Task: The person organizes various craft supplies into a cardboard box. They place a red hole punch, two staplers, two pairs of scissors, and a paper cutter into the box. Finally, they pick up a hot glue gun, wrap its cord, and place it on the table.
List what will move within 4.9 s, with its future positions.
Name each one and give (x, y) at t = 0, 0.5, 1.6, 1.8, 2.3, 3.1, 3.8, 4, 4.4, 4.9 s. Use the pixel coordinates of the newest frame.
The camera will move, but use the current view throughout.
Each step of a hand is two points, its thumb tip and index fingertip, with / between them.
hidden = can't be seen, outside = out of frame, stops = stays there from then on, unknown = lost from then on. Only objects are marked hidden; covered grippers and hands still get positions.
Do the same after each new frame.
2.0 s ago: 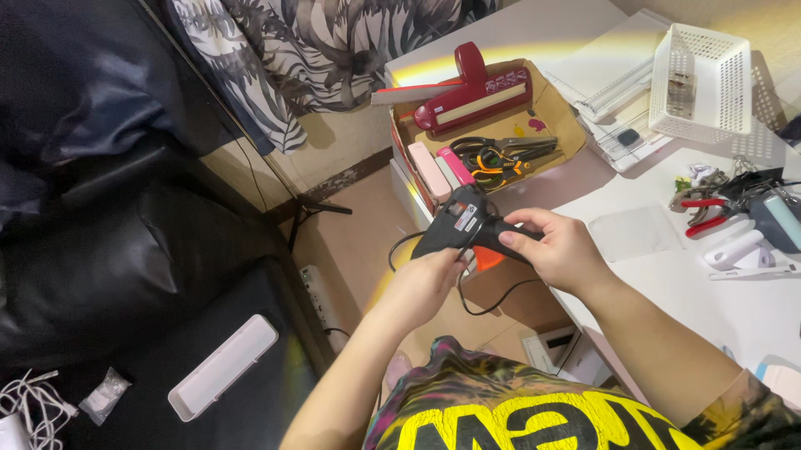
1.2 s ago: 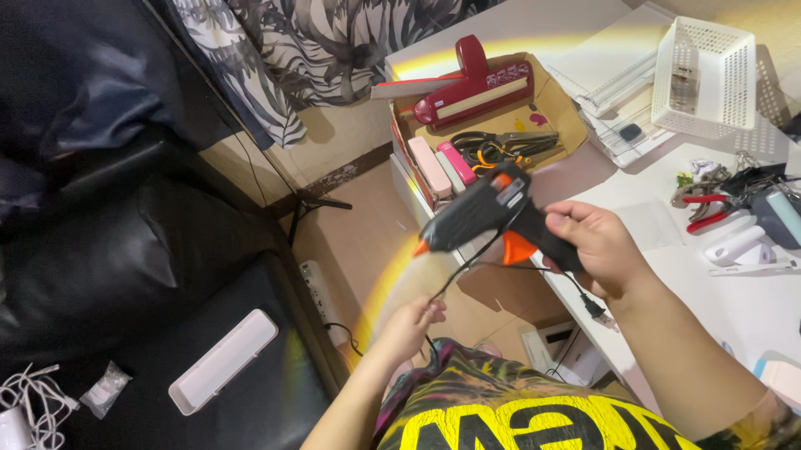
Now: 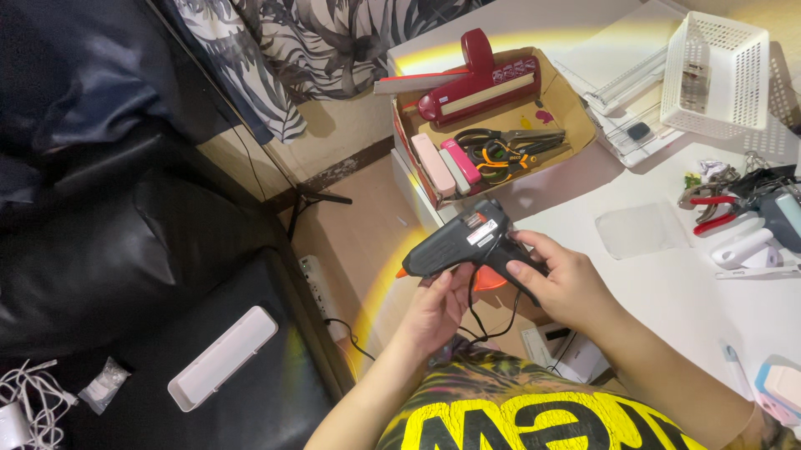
black hot glue gun with cord: (478, 243) (478, 250) (469, 254) (458, 249) (486, 242) (491, 240) (464, 309) (474, 269) (517, 230) (515, 233)
left hand: (454, 267)/(462, 252) (468, 280)/(464, 264) (482, 288)/(473, 282) (468, 281)/(462, 278) (471, 282)/(478, 273) (445, 290)/(446, 286) (474, 250)/(455, 226) (484, 243)/(466, 220) (490, 248)/(476, 252) (476, 284)/(477, 277)
right hand: (512, 264)/(516, 238) (503, 279)/(512, 239) (496, 285)/(509, 238) (499, 298)/(502, 246) (515, 280)/(526, 235) (523, 274)/(519, 232) (503, 327)/(478, 306) (518, 289)/(509, 260) (554, 257)/(547, 234) (573, 253)/(556, 238)

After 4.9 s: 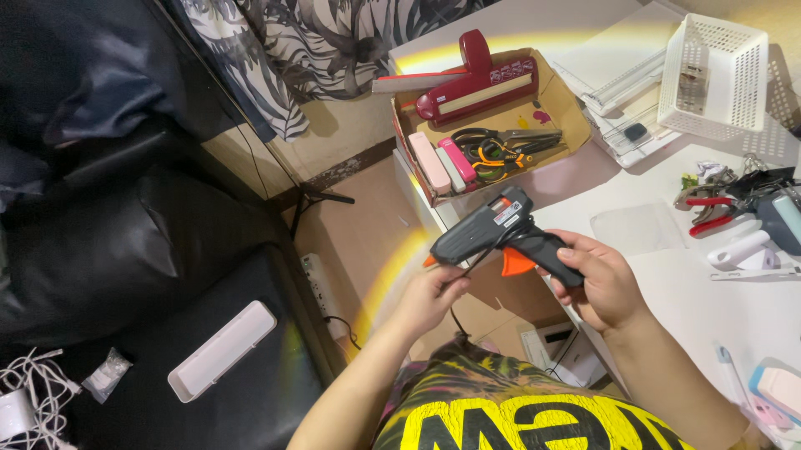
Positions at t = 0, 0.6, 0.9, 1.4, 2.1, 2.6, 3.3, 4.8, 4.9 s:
black hot glue gun with cord: (506, 230) (468, 297) (514, 239) (499, 214) (499, 260) (467, 279) (498, 225) (516, 215) (519, 216)
left hand: (467, 280)/(468, 274) (481, 225)/(482, 227) (486, 240)/(485, 247) (495, 290)/(493, 286) (452, 296)/(464, 295) (497, 223)/(486, 216) (461, 298)/(466, 300) (478, 300)/(481, 296) (467, 304)/(473, 308)
right hand: (561, 250)/(545, 236) (512, 309)/(495, 289) (535, 262)/(535, 240) (541, 242)/(540, 222) (574, 257)/(537, 247) (511, 293)/(499, 273) (557, 241)/(540, 232) (577, 236)/(568, 230) (584, 236)/(574, 229)

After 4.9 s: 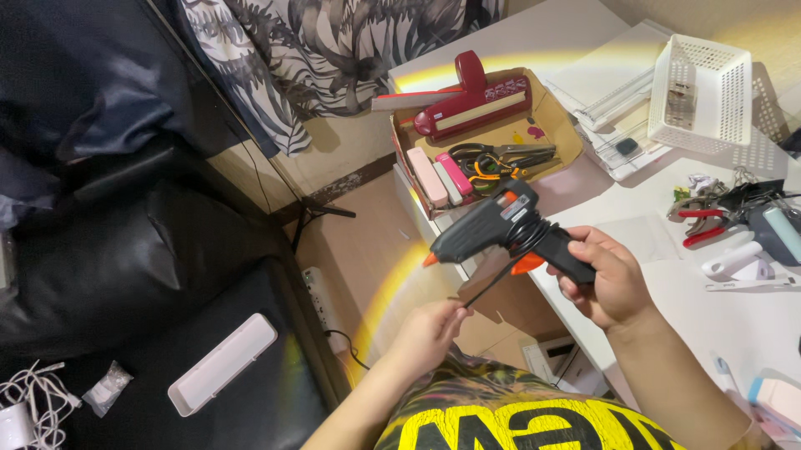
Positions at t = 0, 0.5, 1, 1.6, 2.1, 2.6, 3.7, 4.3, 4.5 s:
black hot glue gun with cord: (513, 226) (470, 321) (495, 279) (489, 235) (481, 251) (486, 243) (476, 248) (476, 246) (485, 250)
left hand: (464, 312)/(469, 317) (492, 299)/(498, 293) (509, 245)/(506, 239) (505, 290)/(507, 280) (501, 293)/(488, 285) (504, 307)/(500, 298) (495, 314)/(498, 295) (493, 313)/(490, 284) (500, 315)/(498, 287)
right hand: (576, 245)/(567, 238) (540, 303)/(506, 294) (518, 297)/(523, 271) (529, 268)/(538, 254) (527, 275)/(530, 265) (523, 272)/(530, 261) (516, 297)/(512, 279) (520, 301)/(521, 283) (516, 305)/(515, 292)

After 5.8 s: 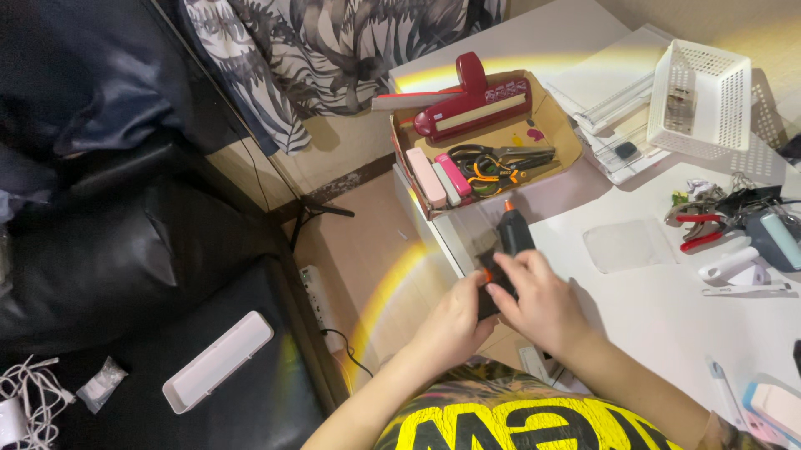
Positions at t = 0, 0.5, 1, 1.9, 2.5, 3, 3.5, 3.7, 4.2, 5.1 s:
black hot glue gun with cord: (508, 249) (496, 287) (479, 303) (498, 302) (499, 301) (494, 323) (502, 336) (498, 337) (500, 346) (487, 251)
left hand: (493, 321)/(483, 278) (477, 297)/(478, 293) (474, 297)/(476, 294) (483, 302)/(488, 291) (476, 297)/(491, 280) (473, 299)/(491, 299) (489, 331)/(481, 319) (483, 320)/(480, 317) (490, 328)/(488, 335) (532, 350)/(515, 335)
right hand: (493, 287)/(499, 259) (506, 296)/(494, 277) (491, 309)/(480, 303) (499, 318)/(492, 305) (497, 317)/(477, 300) (507, 326)/(491, 298) (490, 338)/(479, 319) (489, 335)/(477, 312) (508, 354)/(496, 339) (513, 308)/(497, 291)

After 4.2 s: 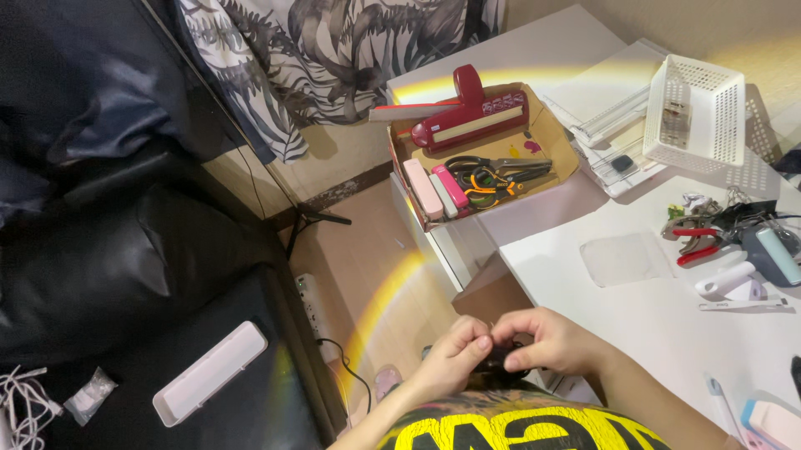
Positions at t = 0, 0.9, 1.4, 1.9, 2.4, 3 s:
black hot glue gun with cord: (498, 359) (485, 262) (477, 284) (453, 290) (457, 274) (485, 269)
left hand: (488, 340)/(485, 347) (531, 365)/(513, 349) (519, 369)/(491, 317) (486, 321)/(496, 291) (488, 307)/(483, 277) (510, 315)/(497, 279)
right hand: (506, 368)/(494, 351) (512, 320)/(495, 302) (517, 349)/(509, 323) (535, 324)/(504, 332) (528, 340)/(508, 323) (509, 308)/(494, 287)

